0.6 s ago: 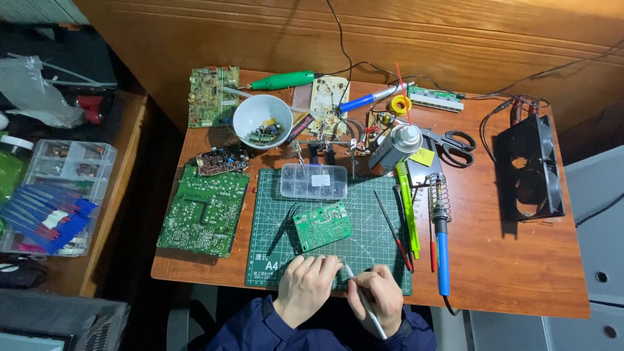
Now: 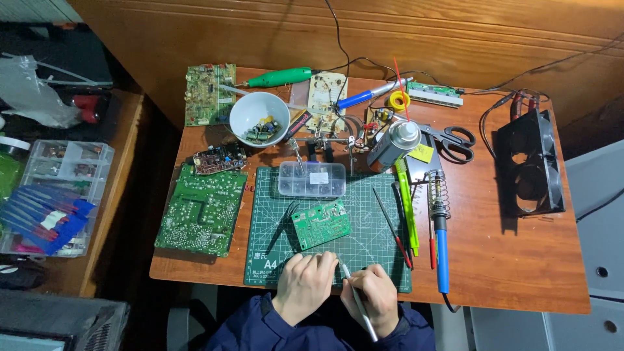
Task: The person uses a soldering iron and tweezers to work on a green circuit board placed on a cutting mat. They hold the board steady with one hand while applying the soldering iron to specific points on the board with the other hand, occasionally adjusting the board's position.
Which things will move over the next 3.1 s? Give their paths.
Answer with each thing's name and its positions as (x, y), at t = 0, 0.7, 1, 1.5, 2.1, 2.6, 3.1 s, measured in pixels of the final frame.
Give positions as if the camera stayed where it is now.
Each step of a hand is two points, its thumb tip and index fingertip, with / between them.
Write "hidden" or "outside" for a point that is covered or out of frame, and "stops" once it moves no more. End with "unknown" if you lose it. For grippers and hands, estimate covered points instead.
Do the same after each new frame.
right hand: (346, 279)/(351, 286) (350, 280)/(356, 287) (354, 276)/(365, 292) (350, 281)/(357, 288) (350, 281)/(356, 289) (347, 277)/(352, 290) (345, 273)/(351, 286)

